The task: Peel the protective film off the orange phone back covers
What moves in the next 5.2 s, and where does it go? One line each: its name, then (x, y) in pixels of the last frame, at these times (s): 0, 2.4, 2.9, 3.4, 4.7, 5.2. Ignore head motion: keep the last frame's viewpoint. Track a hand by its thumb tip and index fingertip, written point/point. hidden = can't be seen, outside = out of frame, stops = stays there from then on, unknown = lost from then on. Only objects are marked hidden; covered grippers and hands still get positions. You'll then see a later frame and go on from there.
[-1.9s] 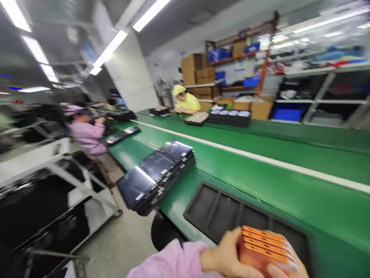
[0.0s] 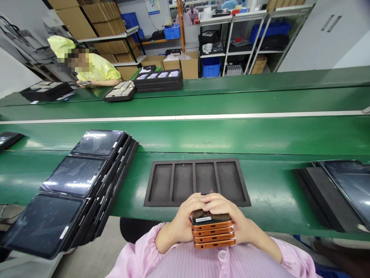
stack of orange phones: (213, 230) hidden hidden (209, 206) (204, 174) (205, 173)
left hand: (211, 229)/(211, 212) outside unknown

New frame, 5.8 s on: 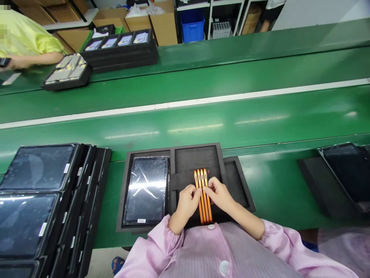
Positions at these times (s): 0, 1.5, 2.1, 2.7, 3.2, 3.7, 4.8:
stack of orange phones: (203, 196) (204, 197) (211, 193) (207, 195) (211, 194) stops
pair of black tablets: (147, 190) (147, 190) (152, 191) (153, 190) (136, 210) (121, 236) (100, 257)
left hand: (199, 188)/(193, 198) (201, 190)/(196, 199) (139, 183)/(131, 184) (140, 175)/(134, 178) (107, 217)/(114, 207) (88, 263)/(92, 241) outside/(84, 251)
right hand: (204, 188)/(211, 189) (202, 184)/(207, 179) (208, 183)/(214, 167) (194, 192)/(199, 176) (146, 208)/(154, 194) (136, 239)/(143, 224) (134, 245)/(130, 247)

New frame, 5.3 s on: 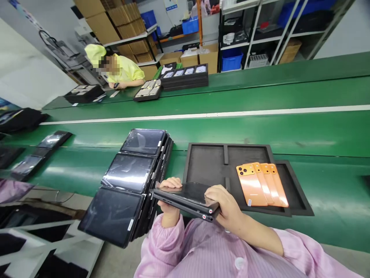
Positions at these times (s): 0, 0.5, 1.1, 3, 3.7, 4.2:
pair of black tablets: (186, 199) (184, 211) (183, 207) (201, 236) (176, 222) (167, 222)
left hand: (158, 207)/(176, 190) (153, 219)/(172, 198) (154, 208)/(174, 194) (166, 195)/(185, 200) (149, 211)/(170, 203) (139, 224)/(161, 204)
right hand: (211, 204)/(205, 201) (210, 212)/(203, 209) (210, 210)/(203, 208) (190, 215)/(178, 219) (203, 234)/(187, 222) (214, 234)/(202, 235)

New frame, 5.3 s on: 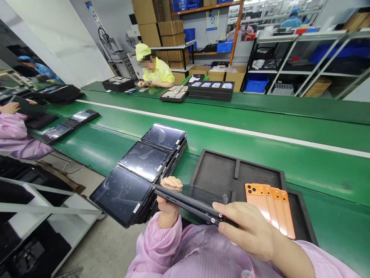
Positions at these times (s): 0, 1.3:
pair of black tablets: (192, 204) (160, 227)
left hand: (157, 202)/(176, 189) (105, 248)/(141, 217)
right hand: (231, 226)/(218, 232) (208, 233)/(198, 219)

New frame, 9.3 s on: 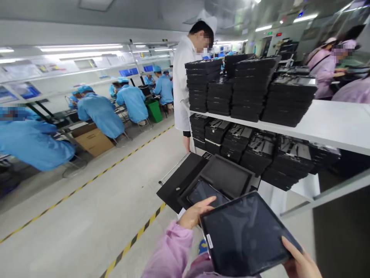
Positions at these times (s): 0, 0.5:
pair of black tablets: (249, 234) (190, 210)
left hand: (209, 214)/(218, 204) (176, 218)/(177, 217)
right hand: (278, 235)/(279, 234) (216, 211)/(217, 210)

